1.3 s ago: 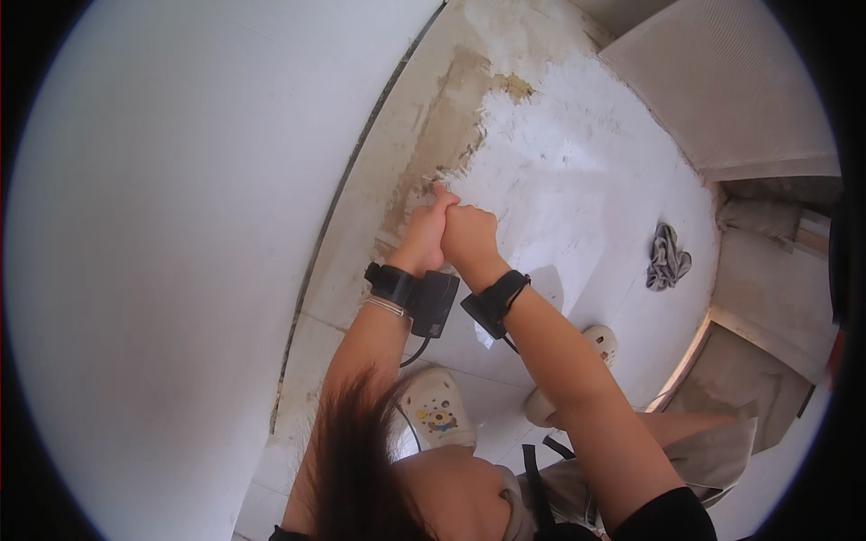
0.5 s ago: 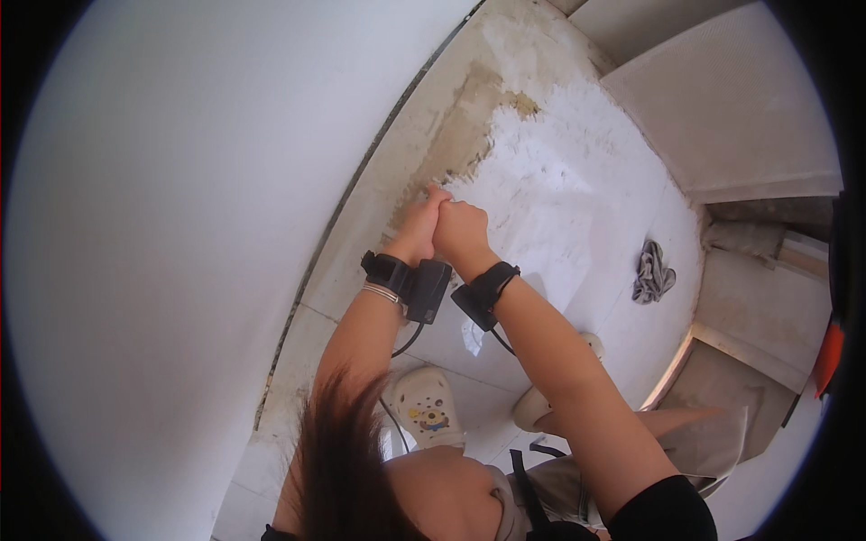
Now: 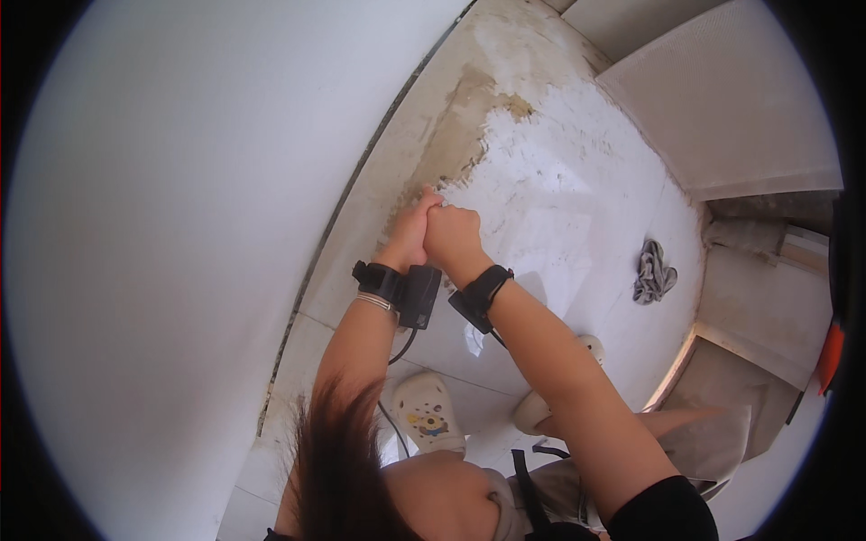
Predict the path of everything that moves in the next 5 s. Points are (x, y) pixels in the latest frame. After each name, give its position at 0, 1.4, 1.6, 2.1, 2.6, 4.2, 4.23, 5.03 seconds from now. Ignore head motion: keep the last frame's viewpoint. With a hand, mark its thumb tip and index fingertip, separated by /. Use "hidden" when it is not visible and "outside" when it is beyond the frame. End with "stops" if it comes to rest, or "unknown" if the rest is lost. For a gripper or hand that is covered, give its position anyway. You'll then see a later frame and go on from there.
small metal scraper: (440, 193) (440, 195) (440, 204) (439, 196) (438, 195) (425, 204) (425, 202) (440, 228)
left hand: (440, 197)/(448, 206) (443, 199)/(452, 212) (444, 204)/(454, 218) (443, 199)/(453, 208) (438, 202)/(445, 211) (426, 208)/(433, 215) (427, 205)/(435, 213) (447, 232)/(453, 246)
right hand: (433, 232)/(437, 230) (439, 233)/(441, 232) (441, 243)/(444, 237) (439, 236)/(442, 232) (432, 237)/(435, 232) (420, 245)/(423, 241) (421, 245)/(424, 240) (435, 264)/(438, 256)

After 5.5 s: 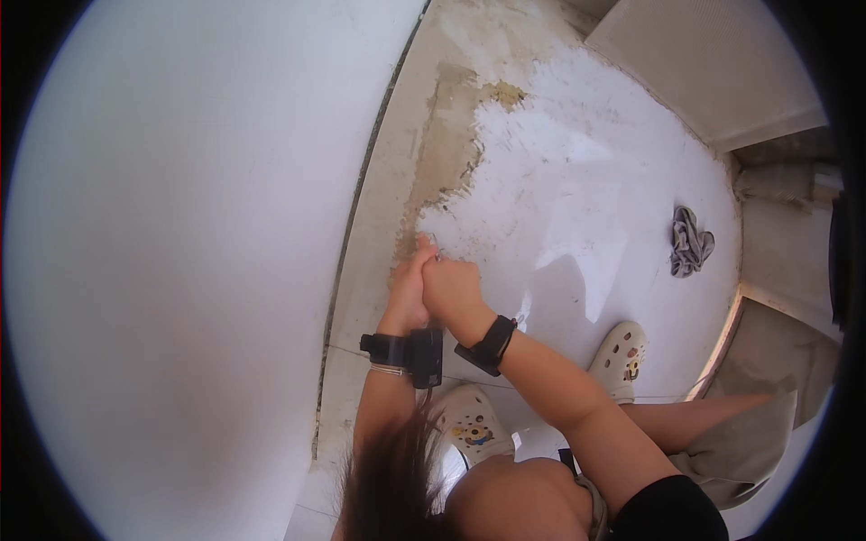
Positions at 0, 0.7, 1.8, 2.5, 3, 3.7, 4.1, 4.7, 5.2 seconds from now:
small metal scraper: (432, 243) (427, 223) (442, 193) (436, 228) (432, 211) (442, 227) (457, 213) (472, 212) (456, 197)
left hand: (431, 245)/(441, 251) (427, 227)/(436, 235) (439, 193)/(448, 209) (440, 232)/(446, 240) (434, 211)/(445, 228) (466, 230)/(457, 241) (464, 216)/(451, 234) (496, 232)/(460, 218) (479, 211)/(449, 209)
right hand: (429, 274)/(431, 269) (427, 258)/(429, 252) (432, 232)/(437, 229) (435, 267)/(438, 259) (418, 243)/(419, 237) (432, 265)/(439, 223) (443, 246)/(456, 229) (453, 235)/(463, 208) (443, 212)/(448, 200)

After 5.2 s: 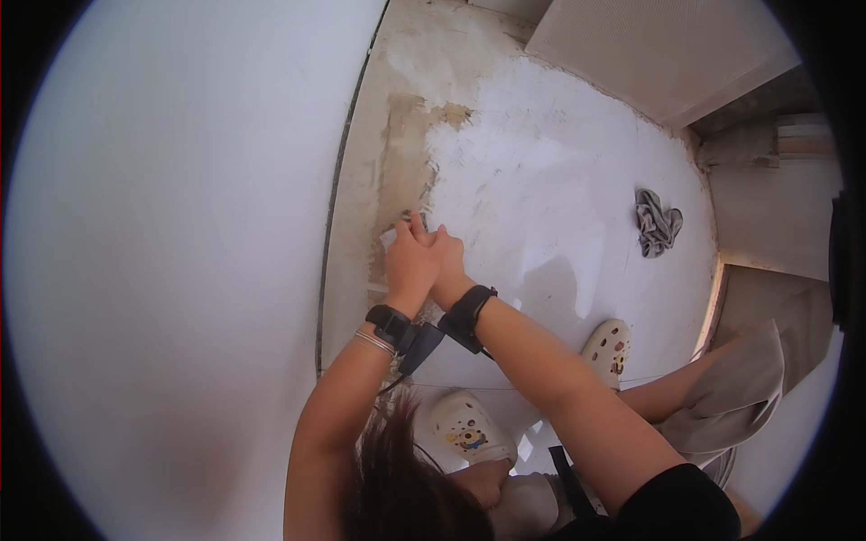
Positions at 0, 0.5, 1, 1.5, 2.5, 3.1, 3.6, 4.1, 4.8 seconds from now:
small metal scraper: (419, 220) (422, 213) (420, 200) (424, 199) (424, 202) (440, 236) (448, 235) (448, 233) (425, 190)
left hand: (441, 230)/(414, 233) (440, 222)/(412, 222) (437, 204)/(410, 204) (447, 203)/(417, 207) (455, 207)/(421, 213) (466, 241)/(433, 245) (473, 237)/(435, 237) (474, 236)/(441, 239) (447, 188)/(418, 196)
right hand: (410, 236)/(414, 224) (407, 235)/(413, 214) (408, 224)/(415, 203) (411, 225)/(418, 197) (406, 233)/(411, 211) (420, 260)/(421, 235) (437, 273)/(430, 244) (438, 262)/(437, 237) (419, 225)/(422, 209)

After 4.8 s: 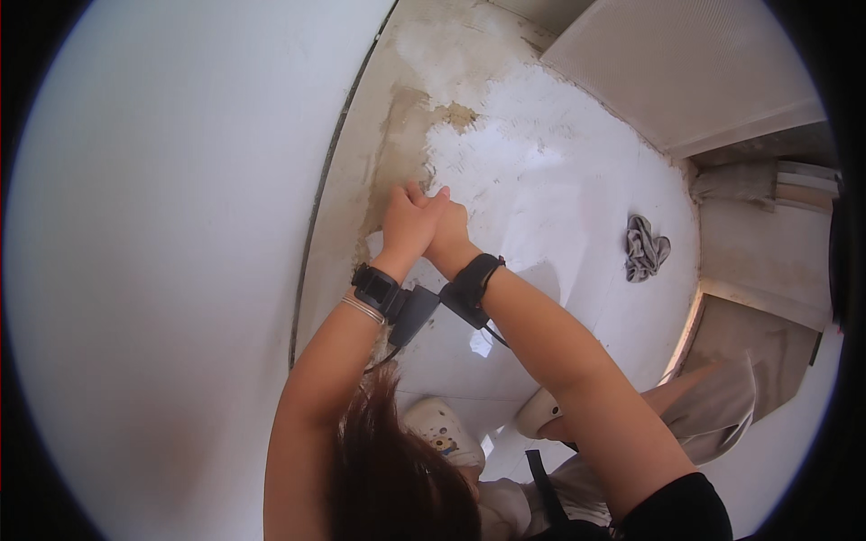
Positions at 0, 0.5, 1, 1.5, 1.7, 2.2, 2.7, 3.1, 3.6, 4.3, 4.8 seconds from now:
small metal scraper: (421, 189) (421, 184) (425, 183) (426, 198) (442, 202) (435, 181) (434, 176) (448, 203) (433, 239) (408, 189) (411, 181)
left hand: (446, 192)/(413, 195) (447, 192)/(409, 190) (453, 196)/(416, 193) (453, 208)/(419, 209) (470, 215)/(433, 212) (464, 194)/(428, 193) (461, 183)/(425, 182) (476, 212)/(436, 206) (458, 251)/(423, 243) (432, 194)/(401, 200) (429, 179)/(403, 188)
right hand: (410, 225)/(414, 208) (405, 214)/(411, 197) (409, 220)/(415, 202) (413, 224)/(418, 209) (424, 226)/(429, 212) (418, 207)/(422, 187) (421, 199)/(424, 179) (434, 225)/(435, 204) (413, 261)/(414, 232) (392, 213)/(395, 179) (395, 208)/(403, 187)

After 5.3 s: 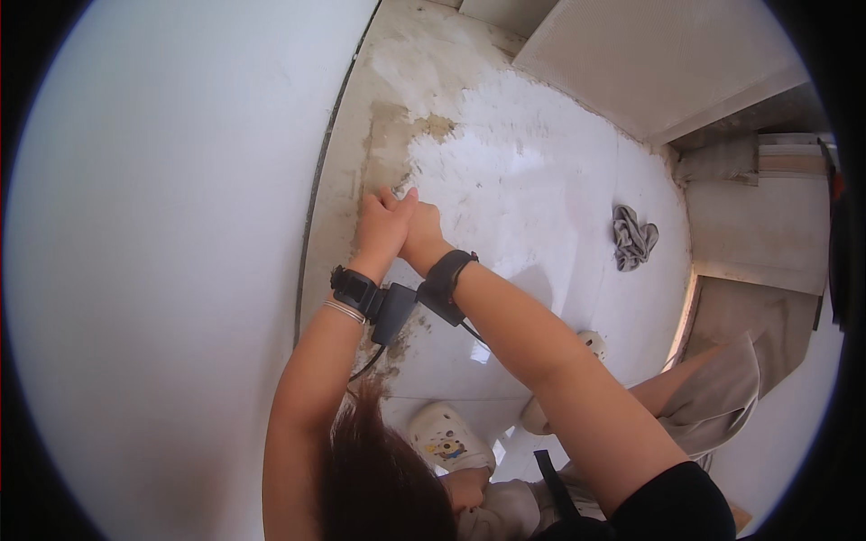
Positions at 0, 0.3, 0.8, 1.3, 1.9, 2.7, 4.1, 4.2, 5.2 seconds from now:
small metal scraper: (392, 195) (401, 225) (404, 225) (404, 222) (450, 170) (407, 222) (400, 283) (398, 285) (341, 303)
left hand: (411, 194)/(389, 207) (424, 229)/(392, 230) (429, 229)/(399, 232) (431, 227)/(401, 233) (475, 170)/(443, 175) (434, 230)/(403, 234) (422, 300)/(390, 288) (419, 304)/(386, 290) (333, 313)/(337, 323)
right hand: (383, 232)/(385, 208) (386, 255)/(384, 226) (387, 250)/(391, 216) (395, 249)/(395, 222) (440, 209)/(442, 197) (390, 235)/(390, 207) (392, 312)/(397, 275) (389, 315)/(394, 279) (345, 328)/(346, 312)

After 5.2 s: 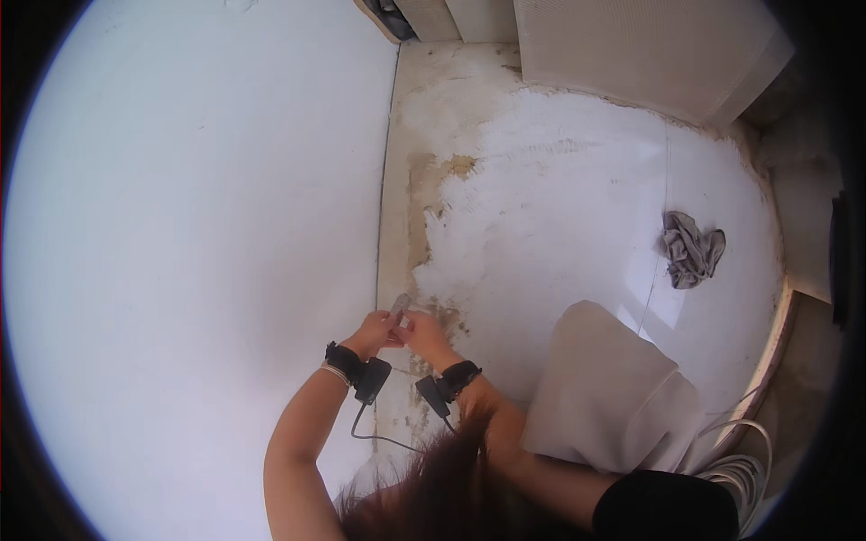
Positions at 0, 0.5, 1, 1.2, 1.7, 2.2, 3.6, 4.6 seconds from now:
small metal scraper: (399, 308) (391, 287) (404, 285) (406, 290) (407, 281) stops
left hand: (392, 315)/(397, 322) (382, 297)/(386, 301) (406, 289)/(409, 292) (407, 291)/(413, 299) (404, 278)/(411, 296) (404, 275)/(412, 293) (408, 280)/(413, 301) (399, 276)/(406, 296)
right hand: (397, 326)/(404, 314) (406, 289)/(409, 302) (411, 288)/(419, 315) (407, 288)/(415, 313) (412, 278)/(414, 299) (412, 277)/(413, 299) (415, 283)/(416, 303) (409, 279)/(409, 299)

